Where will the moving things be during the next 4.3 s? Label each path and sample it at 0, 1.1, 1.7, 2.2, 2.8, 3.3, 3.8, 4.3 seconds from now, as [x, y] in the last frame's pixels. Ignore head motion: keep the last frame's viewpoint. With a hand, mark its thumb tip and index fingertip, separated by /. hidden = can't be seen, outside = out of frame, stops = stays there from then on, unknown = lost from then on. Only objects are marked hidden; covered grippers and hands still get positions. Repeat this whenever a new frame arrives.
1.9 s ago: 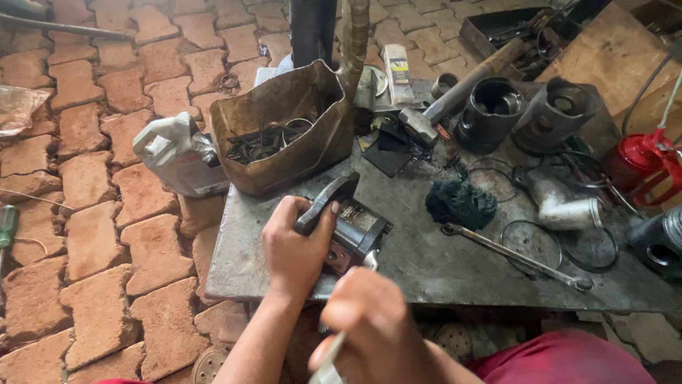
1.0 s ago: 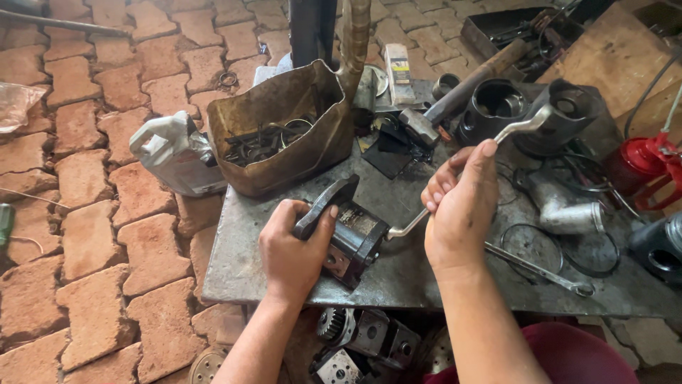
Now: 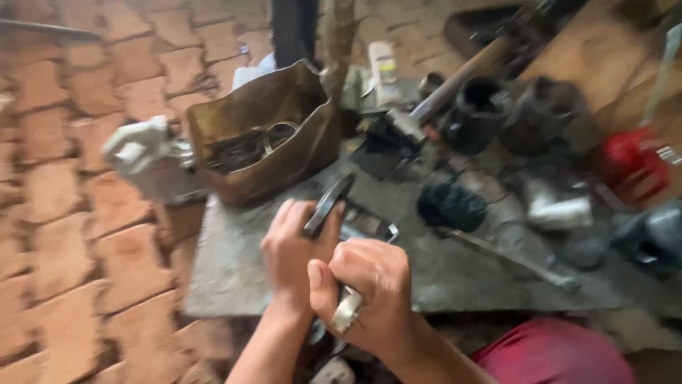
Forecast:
black hydraulic gear pump: [353, 222] [343, 234] [344, 235] [345, 227] [343, 232] [337, 236] [345, 233] [332, 237]
long offset ring spanner: [353, 279] [420, 228] [417, 229] [323, 343] [402, 307] [439, 220] [340, 318] [344, 333]
left hand: [340, 205]/[321, 215] [327, 205]/[307, 208] [330, 205]/[308, 209] [327, 192]/[310, 204] [330, 206]/[311, 208] [320, 210]/[301, 215] [329, 201]/[309, 207] [307, 218]/[292, 218]
right hand: [307, 257]/[341, 283] [473, 169]/[443, 195] [448, 166]/[429, 197] outside [397, 299]/[406, 321] [505, 155]/[486, 193] [272, 382]/[315, 370] outside

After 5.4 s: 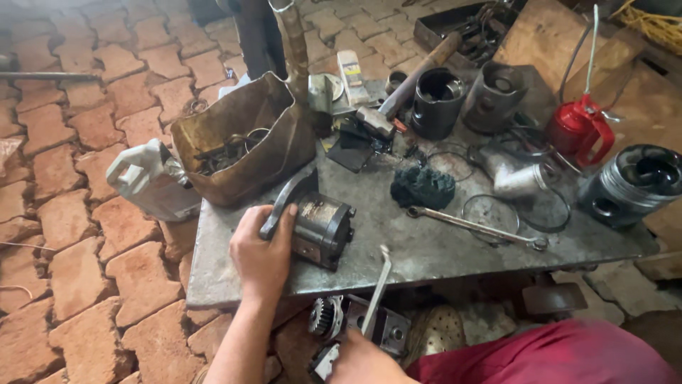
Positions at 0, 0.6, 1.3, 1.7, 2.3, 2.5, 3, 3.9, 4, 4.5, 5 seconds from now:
black hydraulic gear pump: [313, 224] [316, 225] [317, 236] [317, 235] [318, 232] [318, 227] [316, 225] [305, 228] [306, 227] [313, 225] [298, 229]
long offset ring spanner: [370, 316] [411, 265] [409, 258] stops
left hand: [290, 208]/[278, 211] [294, 209]/[280, 209] [309, 244]/[285, 245] [305, 242]/[278, 253] [290, 206]/[280, 228] [287, 199]/[279, 225] [285, 196]/[278, 214] [272, 199]/[267, 221] [274, 198]/[268, 219] [281, 196]/[273, 220] [267, 197]/[257, 221]
right hand: [337, 371]/[343, 366] [403, 286]/[400, 261] [355, 234]/[354, 239] [355, 237]/[355, 243] [355, 221]/[358, 237] [352, 213]/[354, 236] [349, 207]/[353, 223] [339, 208]/[341, 223] [340, 208]/[343, 223] [344, 212]/[353, 226] [332, 230]/[340, 228]

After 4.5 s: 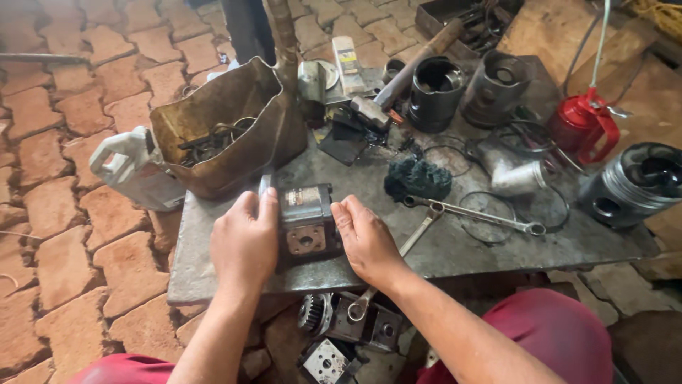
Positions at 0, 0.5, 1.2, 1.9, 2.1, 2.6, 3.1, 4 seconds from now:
black hydraulic gear pump: [303, 220] [287, 223] [292, 221] [293, 219] [294, 219] [294, 219] [298, 220] [301, 220]
long offset ring spanner: [401, 255] [401, 255] [401, 255] [401, 255] [401, 255] [400, 254] [460, 184] [429, 171]
left hand: [270, 189]/[262, 213] [255, 189]/[245, 214] [261, 188]/[248, 213] [261, 188]/[254, 213] [261, 187]/[254, 215] [261, 186]/[255, 213] [265, 186]/[258, 211] [267, 188]/[261, 213]
right hand: [336, 206]/[345, 220] [322, 225]/[331, 223] [325, 223]/[333, 219] [472, 219]/[478, 208] [467, 215]/[473, 207] [382, 304]/[368, 279] [529, 135]/[517, 137] [491, 117]/[448, 125]

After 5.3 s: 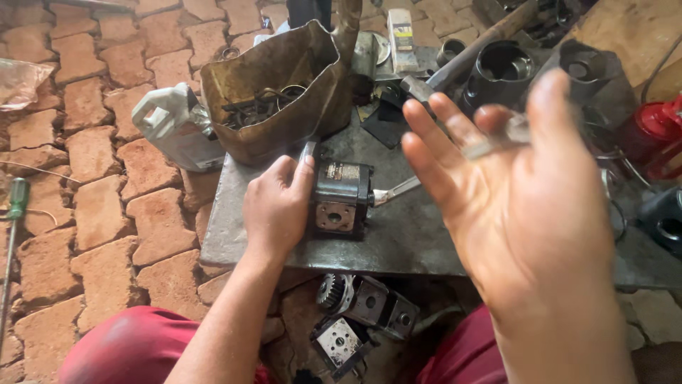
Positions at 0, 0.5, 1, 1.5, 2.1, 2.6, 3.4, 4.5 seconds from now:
long offset ring spanner: [458, 160] [427, 111] [429, 129] [471, 169] [443, 137] [420, 110] [394, 280] [455, 137]
left hand: [308, 157]/[299, 181] [317, 158]/[306, 180] [324, 157]/[313, 178] [319, 160]/[310, 177] [315, 161]/[305, 183] [317, 162]/[305, 184] [319, 159]/[306, 181] [319, 161]/[305, 186]
right hand: [568, 82]/[492, 122] outside [411, 85]/[399, 112] [444, 166]/[436, 178] [426, 118]/[418, 150] [407, 81]/[406, 124] [384, 274]/[388, 254] [409, 144]/[400, 169]

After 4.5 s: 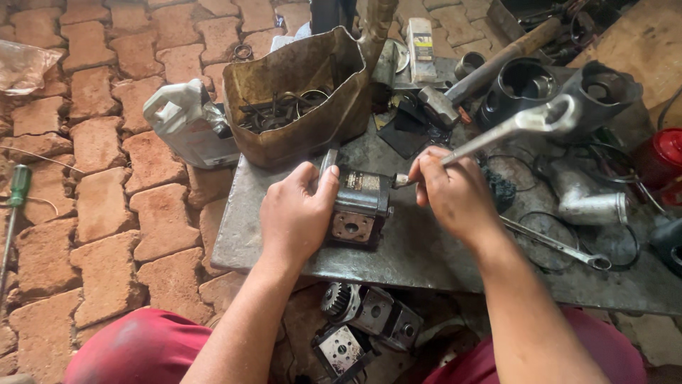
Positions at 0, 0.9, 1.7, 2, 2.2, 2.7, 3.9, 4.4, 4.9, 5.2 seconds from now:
long offset ring spanner: [469, 150] [412, 251] [463, 174] [450, 142] [452, 126] [398, 268] [448, 170] [427, 162] [375, 321] [390, 327]
left hand: [334, 168]/[317, 191] [329, 164]/[312, 188] [328, 163]/[313, 186] [329, 163]/[313, 186] [328, 163]/[313, 183] [331, 163]/[316, 183] [344, 167]/[321, 178] stops
right hand: [425, 155]/[413, 180] [395, 219]/[392, 210] [423, 159]/[412, 181] [415, 141]/[414, 167] [420, 131]/[415, 160] [387, 267]/[396, 262] [425, 161]/[418, 198] [419, 148]/[412, 180] [363, 307]/[375, 300] [375, 311]/[384, 308]

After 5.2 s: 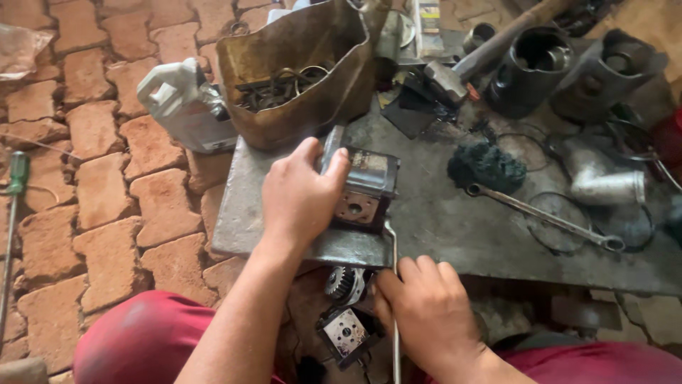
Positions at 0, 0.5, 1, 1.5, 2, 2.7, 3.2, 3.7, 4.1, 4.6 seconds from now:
long offset ring spanner: [395, 311] [415, 316] [451, 208] [427, 207] [429, 265] [431, 235] stops
left hand: [344, 151]/[325, 159] [333, 155]/[315, 164] [324, 180]/[308, 177] [323, 182]/[306, 174] [325, 169]/[311, 161] [329, 159]/[314, 158] stops
right hand: [380, 296]/[389, 292] [387, 271]/[404, 280] [410, 190]/[409, 216] [400, 197]/[400, 213] [434, 254]/[437, 237] [387, 186]/[386, 181] [391, 191]/[391, 186] stops

